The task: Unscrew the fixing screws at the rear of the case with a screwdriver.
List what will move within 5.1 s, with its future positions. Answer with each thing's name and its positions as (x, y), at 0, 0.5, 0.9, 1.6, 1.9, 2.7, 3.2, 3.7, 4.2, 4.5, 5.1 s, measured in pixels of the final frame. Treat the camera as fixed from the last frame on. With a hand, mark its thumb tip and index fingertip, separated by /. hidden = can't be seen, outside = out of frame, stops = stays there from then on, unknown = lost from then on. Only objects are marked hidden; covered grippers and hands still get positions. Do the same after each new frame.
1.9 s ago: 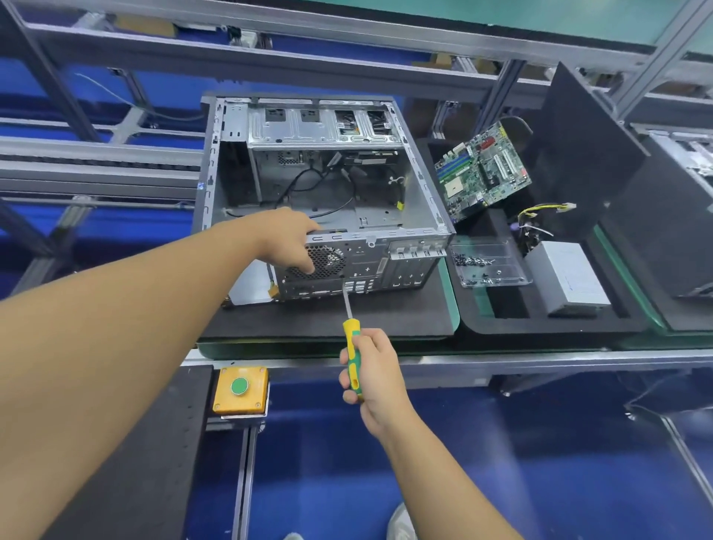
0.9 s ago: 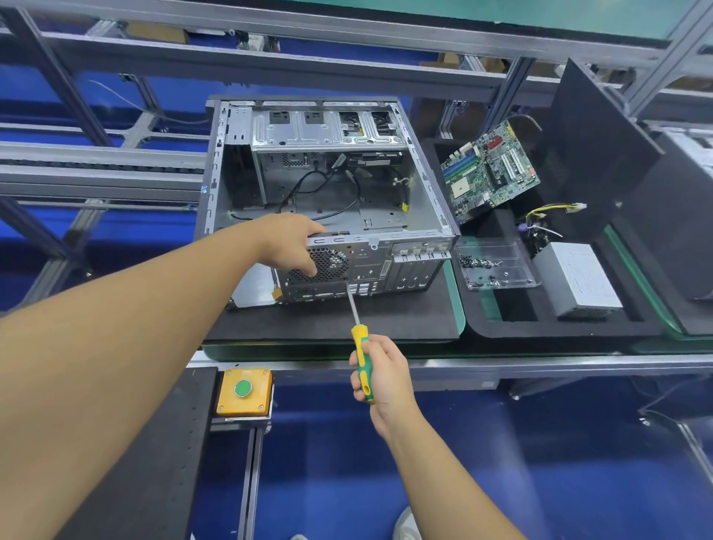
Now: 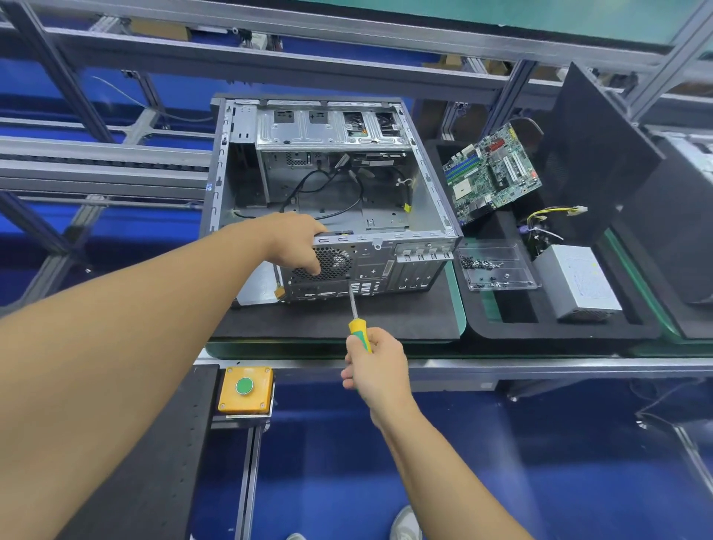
left hand: (322, 266)/(325, 238) (323, 265)/(325, 229) (322, 266)/(321, 236) (322, 265)/(323, 236) (324, 265)/(322, 231) stops
right hand: (355, 340)/(352, 348) (353, 343)/(342, 352) (354, 337)/(349, 349) (360, 344)/(337, 362) (354, 346)/(360, 357) (352, 353)/(367, 357) (350, 346)/(363, 358) (356, 346)/(366, 357) (355, 346)/(359, 354) (365, 343)/(351, 354) (349, 358)/(359, 355)

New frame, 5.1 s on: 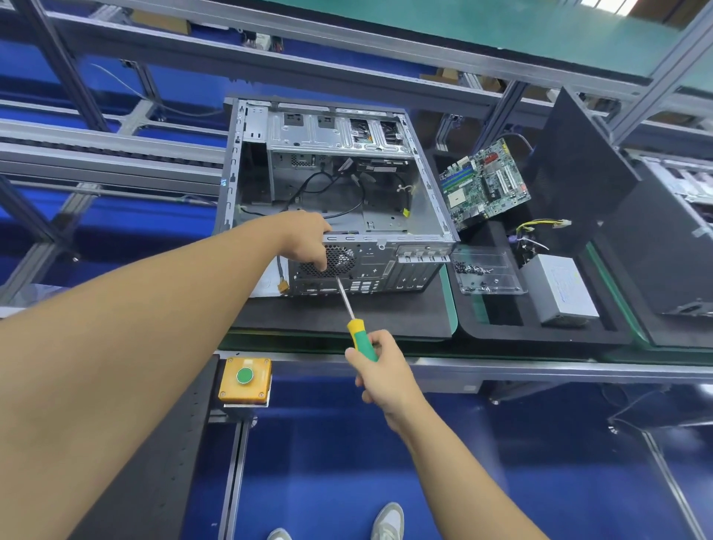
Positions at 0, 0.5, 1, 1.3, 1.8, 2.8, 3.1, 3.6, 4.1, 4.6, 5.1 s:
yellow and green screwdriver: (360, 335) (362, 338) (363, 337) (357, 336) (358, 338) (363, 339) (364, 334) (363, 338) (363, 340) (382, 349) (360, 310)
left hand: (331, 260)/(328, 226) (328, 261)/(324, 236) (329, 261)/(323, 238) (329, 262)/(322, 239) (332, 261)/(328, 230) (329, 263)/(328, 225) (328, 261)/(326, 228) (329, 262)/(326, 231) (331, 261)/(328, 230) (329, 262)/(328, 231) (324, 266)/(322, 252)
right hand: (350, 350)/(359, 348) (360, 346)/(358, 354) (361, 340)/(357, 349) (354, 335)/(342, 340) (358, 337)/(343, 344) (363, 333)/(353, 342) (355, 338)/(364, 338) (363, 337)/(357, 342) (362, 342)/(358, 343) (376, 359)/(380, 358) (355, 310)/(366, 306)

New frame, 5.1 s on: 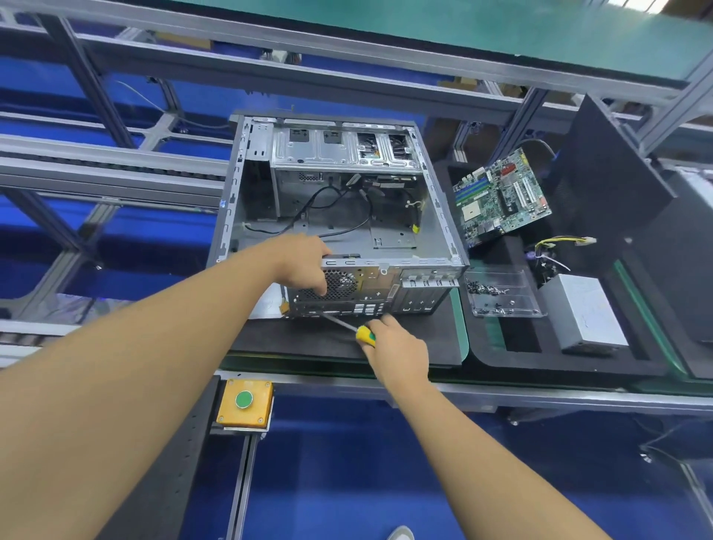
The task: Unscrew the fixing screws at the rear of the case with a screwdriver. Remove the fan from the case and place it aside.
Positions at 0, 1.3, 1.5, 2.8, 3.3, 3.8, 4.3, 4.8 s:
yellow and green screwdriver: (364, 334) (518, 273) (526, 254) (347, 227) (378, 176) (482, 118) (613, 121) (580, 167)
black cooling fan: hidden hidden hidden (337, 247) (368, 178) (451, 92) (595, 49) (537, 163)
left hand: (324, 289)/(323, 273) (366, 243)/(332, 282) (364, 246)/(343, 283) (331, 258)/(332, 238) (338, 181)/(331, 170) (414, 86)/(426, 131) (552, 49)/(559, 91) (521, 150)/(513, 161)
right hand: (359, 334)/(370, 329) (516, 284)/(513, 285) (517, 261)/(523, 272) (347, 248)/(346, 235) (370, 199)/(371, 187) (450, 135)/(466, 123) (629, 69)/(578, 116) (549, 161)/(557, 182)

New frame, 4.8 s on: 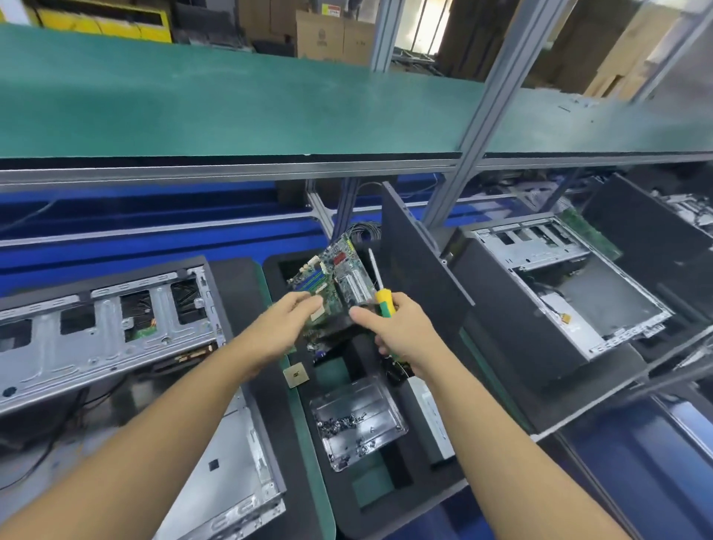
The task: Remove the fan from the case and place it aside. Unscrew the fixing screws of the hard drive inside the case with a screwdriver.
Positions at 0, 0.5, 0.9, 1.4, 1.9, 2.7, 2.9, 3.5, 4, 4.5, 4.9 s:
yellow and green screwdriver: (384, 298) (337, 330) (332, 354) (342, 354) (320, 317) (163, 341) (178, 355) (180, 399) (181, 407) (158, 328) (159, 285)
black cooling fan: (332, 331) (318, 353) (320, 360) (327, 370) (327, 370) (327, 370) (327, 370) (327, 370) (327, 370) hidden hidden
left hand: (320, 296)/(321, 296) (281, 333)/(289, 329) (284, 335)/(290, 332) (287, 340)/(293, 338) (252, 322)/(265, 315) (195, 463)/(200, 456) (199, 539)/(236, 491) outside/(229, 528) outside/(220, 535) (130, 349)/(138, 329) (149, 337)/(154, 321)
right hand: (350, 308)/(371, 308) (313, 357)/(347, 334) (312, 374)/(343, 357) (357, 360)/(351, 358) (324, 330)/(317, 330) (173, 368)/(142, 333) (186, 383)/(151, 377) (182, 429)/(149, 424) (171, 465)/(156, 409) (150, 328)/(141, 325) (139, 250)/(171, 292)

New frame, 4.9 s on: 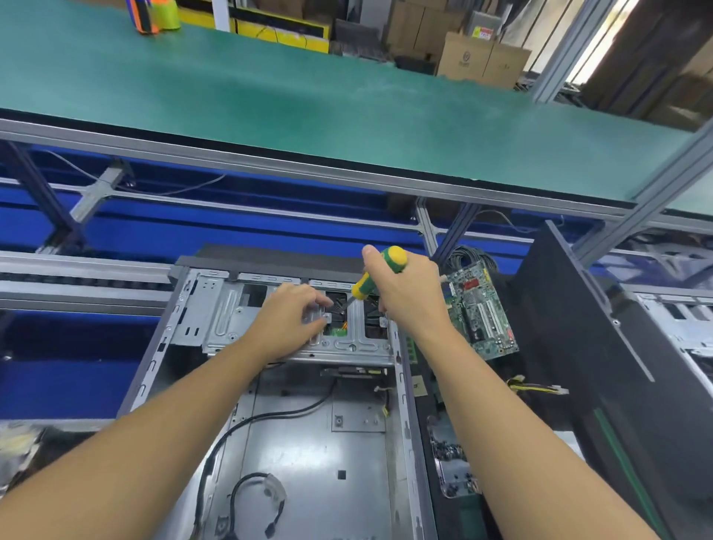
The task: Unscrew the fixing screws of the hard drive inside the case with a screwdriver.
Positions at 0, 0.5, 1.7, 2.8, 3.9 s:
yellow and green screwdriver: (370, 279) (356, 275) (339, 264) (338, 246) (339, 253)
left hand: (327, 317)/(331, 303) (323, 311)/(329, 308) (309, 309)/(327, 304) (341, 282)/(346, 266) (344, 285)/(348, 269)
right hand: (370, 248)/(371, 287) (359, 241)/(364, 279) (320, 255)/(347, 242) (341, 247)/(324, 237) (334, 249)/(318, 228)

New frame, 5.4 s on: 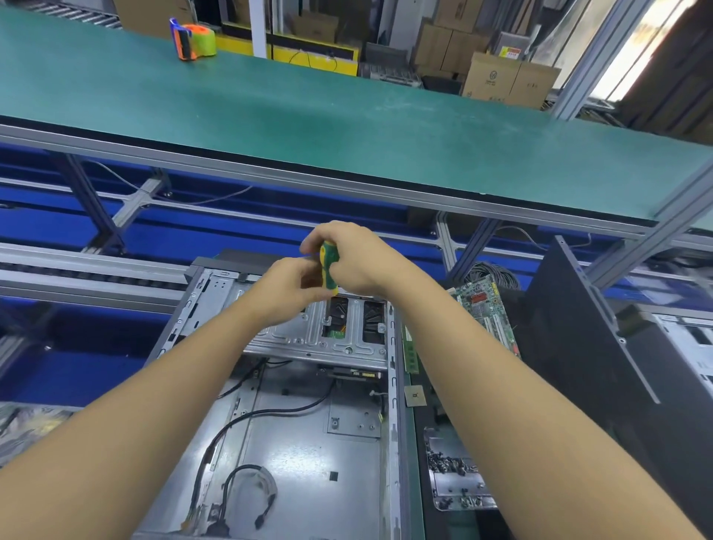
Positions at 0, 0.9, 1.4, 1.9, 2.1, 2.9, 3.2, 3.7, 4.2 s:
yellow and green screwdriver: (329, 269) (333, 273) (334, 278) (331, 277) (331, 273) (340, 282) (404, 276) (554, 374) (485, 304)
left hand: (330, 294)/(333, 286) (350, 294)/(340, 278) (350, 293)/(347, 278) (344, 294)/(348, 274) (336, 292)/(332, 278) (331, 316)/(326, 313) (371, 322)/(367, 324) (462, 451)/(461, 460) (405, 317)/(425, 314)
right hand: (338, 265)/(307, 248) (328, 250)/(337, 244) (330, 248)/(336, 238) (325, 250)/(329, 239) (318, 254)/(323, 240) (346, 251)/(342, 241) (412, 243)/(411, 228) (565, 347)/(568, 341) (497, 258)/(511, 265)

